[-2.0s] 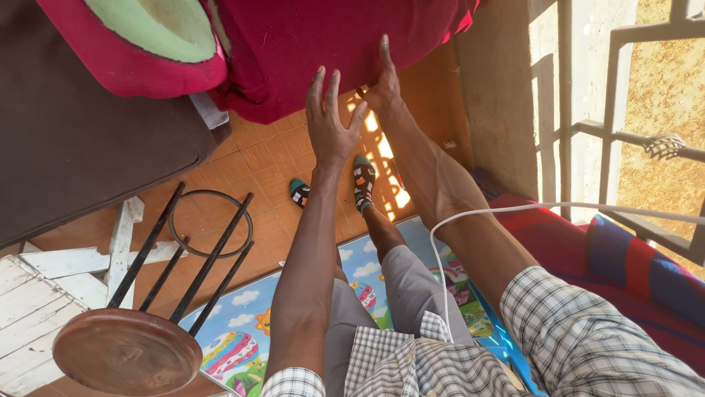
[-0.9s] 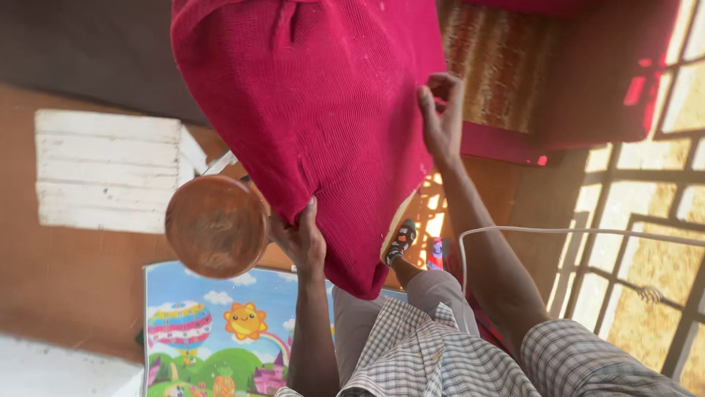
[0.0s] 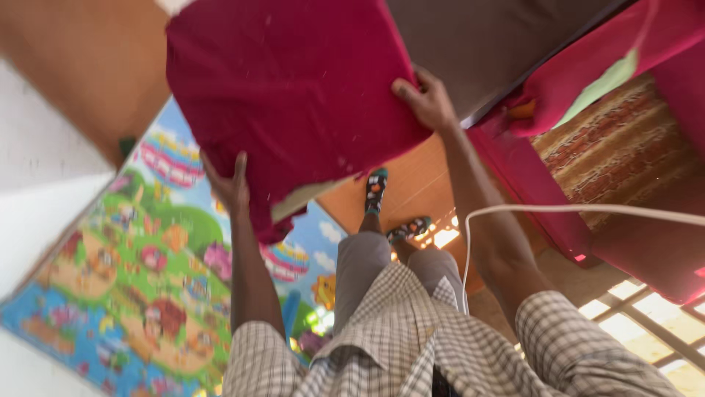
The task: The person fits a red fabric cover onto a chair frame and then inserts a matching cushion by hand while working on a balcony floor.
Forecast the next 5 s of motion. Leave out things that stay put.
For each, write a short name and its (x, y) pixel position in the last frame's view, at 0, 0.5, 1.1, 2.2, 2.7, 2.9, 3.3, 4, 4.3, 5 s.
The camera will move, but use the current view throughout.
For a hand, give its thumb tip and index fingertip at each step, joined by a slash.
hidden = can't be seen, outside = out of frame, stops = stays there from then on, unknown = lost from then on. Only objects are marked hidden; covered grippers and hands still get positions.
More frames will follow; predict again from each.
red fabric-covered seat cushion: (297, 94) (352, 93) hidden hidden outside outside outside outside outside hidden
left hand: (243, 154)/(199, 151) (292, 135)/(253, 123) outside outside outside outside outside outside outside outside
right hand: (399, 84)/(403, 70) (438, 117)/(442, 100) outside outside outside outside outside outside outside outside

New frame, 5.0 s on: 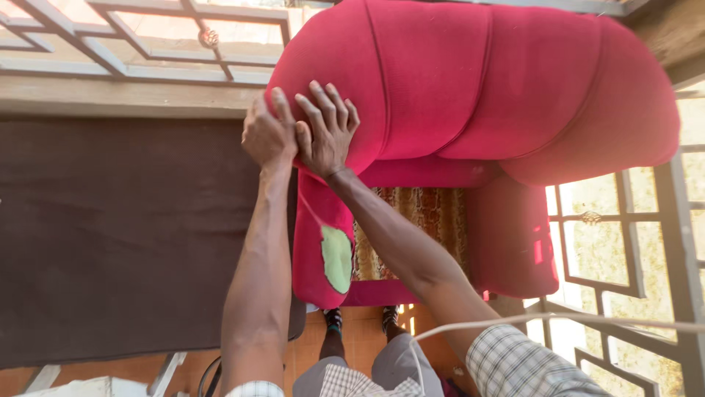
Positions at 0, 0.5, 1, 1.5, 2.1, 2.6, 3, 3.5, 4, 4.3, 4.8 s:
left hand: (277, 89)/(261, 90) (264, 85)/(267, 110) (393, 47)/(378, 17) outside outside outside outside unknown
right hand: (302, 122)/(303, 95) (403, 45)/(410, 21) (420, 31)/(418, 19) (448, 41)/(459, 21) (445, 15)/outside (459, 75)/(465, 60) (519, 55)/(532, 38) unknown

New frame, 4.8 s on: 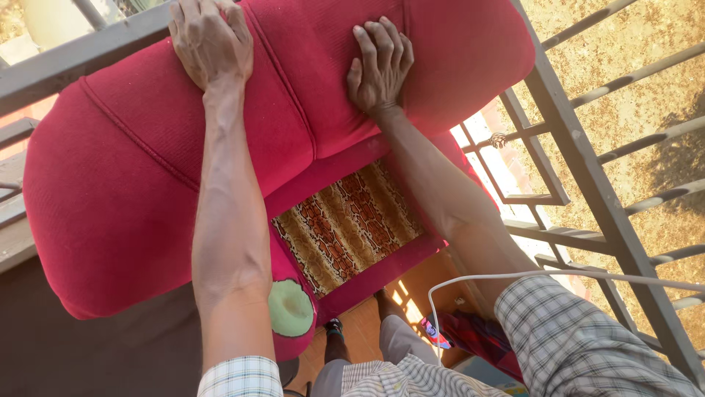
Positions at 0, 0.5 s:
left hand: (228, 1)/(219, 11) (345, 47)/(320, 12)
right hand: (357, 55)/(361, 25) outside

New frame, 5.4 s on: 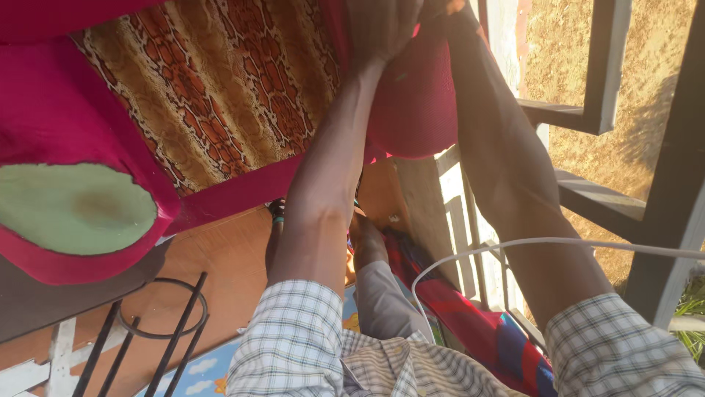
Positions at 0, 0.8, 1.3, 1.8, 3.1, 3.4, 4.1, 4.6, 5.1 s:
right hand: outside (404, 48)/(436, 31) (428, 95)/(444, 90) (480, 106)/(461, 109) (251, 53)/outside (226, 33)/outside (111, 23)/outside (116, 50)/outside outside

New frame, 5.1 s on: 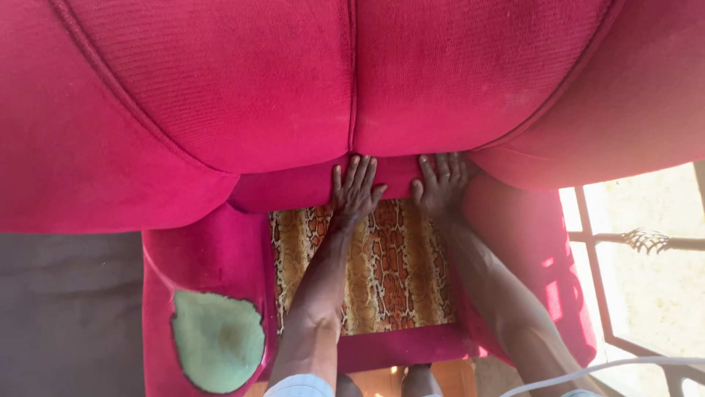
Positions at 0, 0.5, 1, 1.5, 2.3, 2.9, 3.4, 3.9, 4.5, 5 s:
left hand: (385, 185)/(373, 155) (401, 209)/(394, 176) (191, 235)/(131, 225) (207, 200)/(140, 207) (212, 204)/(131, 208) outside/(139, 385) (176, 373)/(162, 338) (214, 372)/(211, 340) (212, 373)/(210, 348) (220, 380)/(212, 354)
right hand: (416, 178)/(424, 154) (412, 185)/(420, 162) (198, 248)/(213, 214) (222, 238)/(234, 213) (262, 218)/(265, 192) (117, 276)/(123, 250) outside/(205, 360) (271, 325)/(277, 309) (277, 330)/(277, 315) outside

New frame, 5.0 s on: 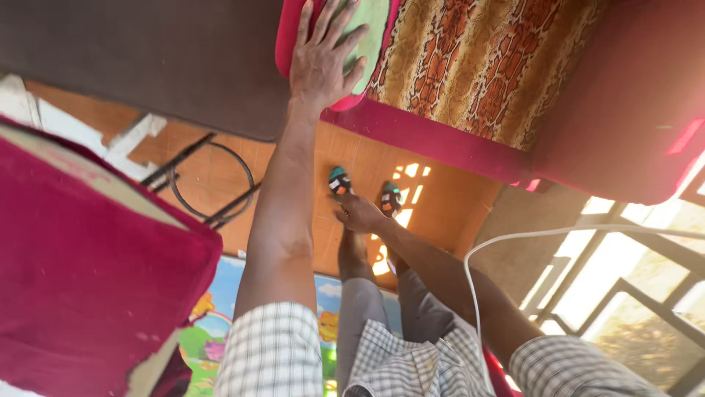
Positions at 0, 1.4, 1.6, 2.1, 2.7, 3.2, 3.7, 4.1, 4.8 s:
red fabric-covered seat cushion: (86, 270) (39, 302) (52, 301) (43, 302) outside outside outside outside outside
left hand: (361, 55)/(359, 28) outside outside outside outside outside outside outside outside
right hand: (336, 216)/(328, 199) outside outside outside outside unknown

